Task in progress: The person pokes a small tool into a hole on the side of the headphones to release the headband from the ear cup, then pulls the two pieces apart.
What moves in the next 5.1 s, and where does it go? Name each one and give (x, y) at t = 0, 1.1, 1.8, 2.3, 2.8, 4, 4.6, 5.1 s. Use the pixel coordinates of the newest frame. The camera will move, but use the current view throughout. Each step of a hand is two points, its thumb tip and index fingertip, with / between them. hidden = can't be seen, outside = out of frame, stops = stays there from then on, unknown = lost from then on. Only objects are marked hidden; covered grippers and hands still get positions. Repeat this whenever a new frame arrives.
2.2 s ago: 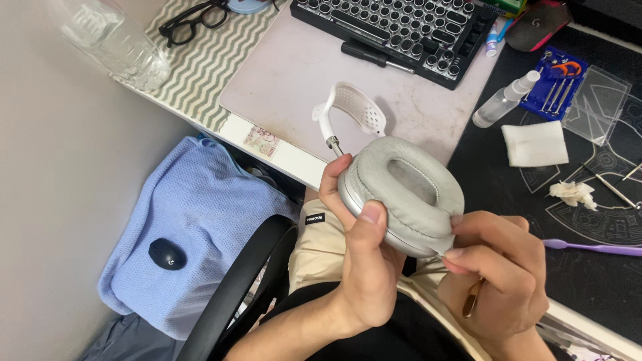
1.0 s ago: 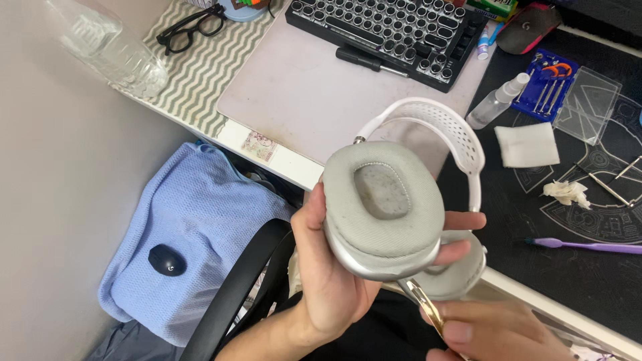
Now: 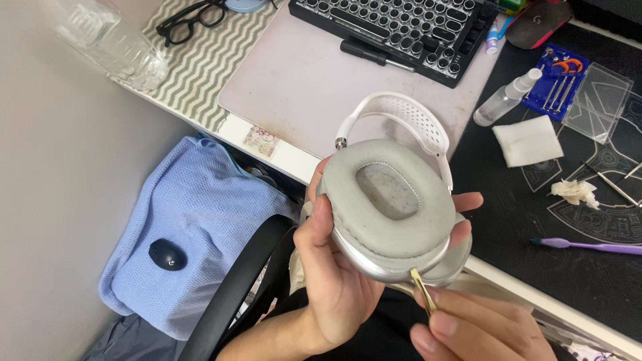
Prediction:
silver and white over-ear headphones: (387, 204) (366, 209) (379, 273) (362, 304) (420, 293) (473, 245) (470, 252) (452, 246)
gold metal tweezers: (423, 293) (564, 282) (440, 288) (455, 317) (466, 339) hidden hidden (487, 334)
left hand: (311, 205)/(340, 166) (332, 167)/(424, 169) (324, 230)/(390, 246) (326, 272)/(396, 288) (365, 291)/(440, 267) (462, 304)/(459, 196) (452, 307)/(458, 204) (423, 295)/(442, 202)
right hand: (419, 336)/(434, 306) (526, 328)/(561, 248) (458, 316)/(452, 293) (435, 349)/(418, 350) outside/(490, 341) (475, 311)/(499, 256) (469, 324)/(491, 279) (440, 337)/(487, 279)

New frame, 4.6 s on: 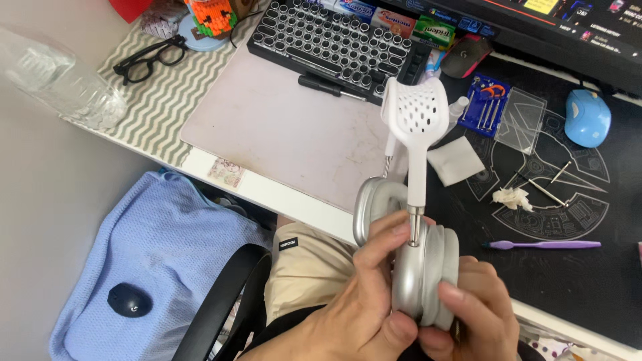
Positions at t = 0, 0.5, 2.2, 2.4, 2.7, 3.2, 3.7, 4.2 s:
silver and white over-ear headphones: (421, 266) (406, 262) (393, 289) (374, 296) (369, 311) stops
gold metal tweezers: hidden (445, 340) hidden (562, 303) (430, 321) (412, 333) (415, 329) (418, 321)
left hand: (404, 319)/(404, 224) (378, 312)/(391, 224) (359, 334)/(390, 252) (343, 342)/(374, 266) (323, 351)/(375, 290) (322, 350)/(383, 297) (328, 344)/(384, 291) (328, 338)/(383, 286)
right hand: (431, 333)/(445, 288) (406, 350)/(440, 289) (609, 314)/(601, 313) (568, 360)/(562, 302) outside/(460, 349) outside/(426, 347) outside/(420, 339) (449, 347)/(430, 331)

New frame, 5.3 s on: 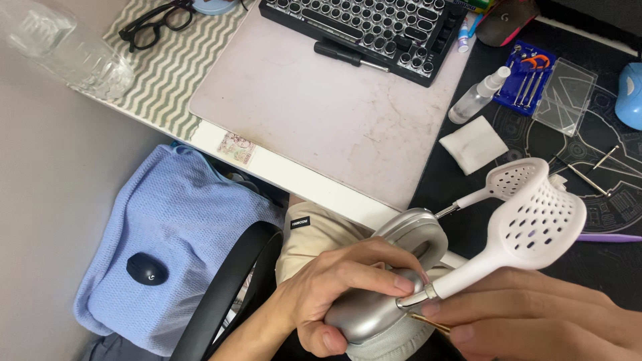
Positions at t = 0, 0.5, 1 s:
silver and white over-ear headphones: (381, 316) (391, 307) (422, 300)
gold metal tweezers: (433, 324) (480, 315) (549, 303)
left hand: (335, 340)/(404, 287) (355, 336)/(417, 271) (414, 329)/(464, 248)

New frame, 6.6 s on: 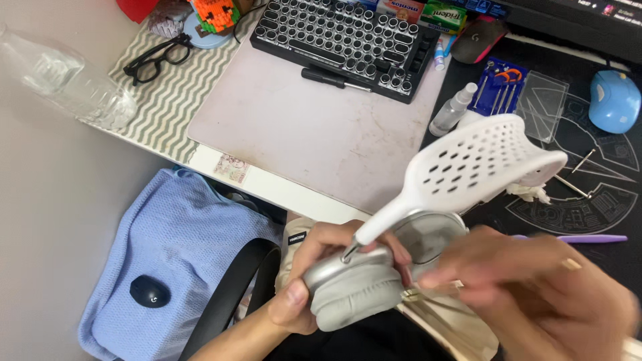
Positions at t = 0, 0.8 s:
silver and white over-ear headphones: (355, 283) (348, 294)
gold metal tweezers: (461, 284) (411, 288)
right hand: (471, 288)/(461, 274) (416, 302)/(424, 283)

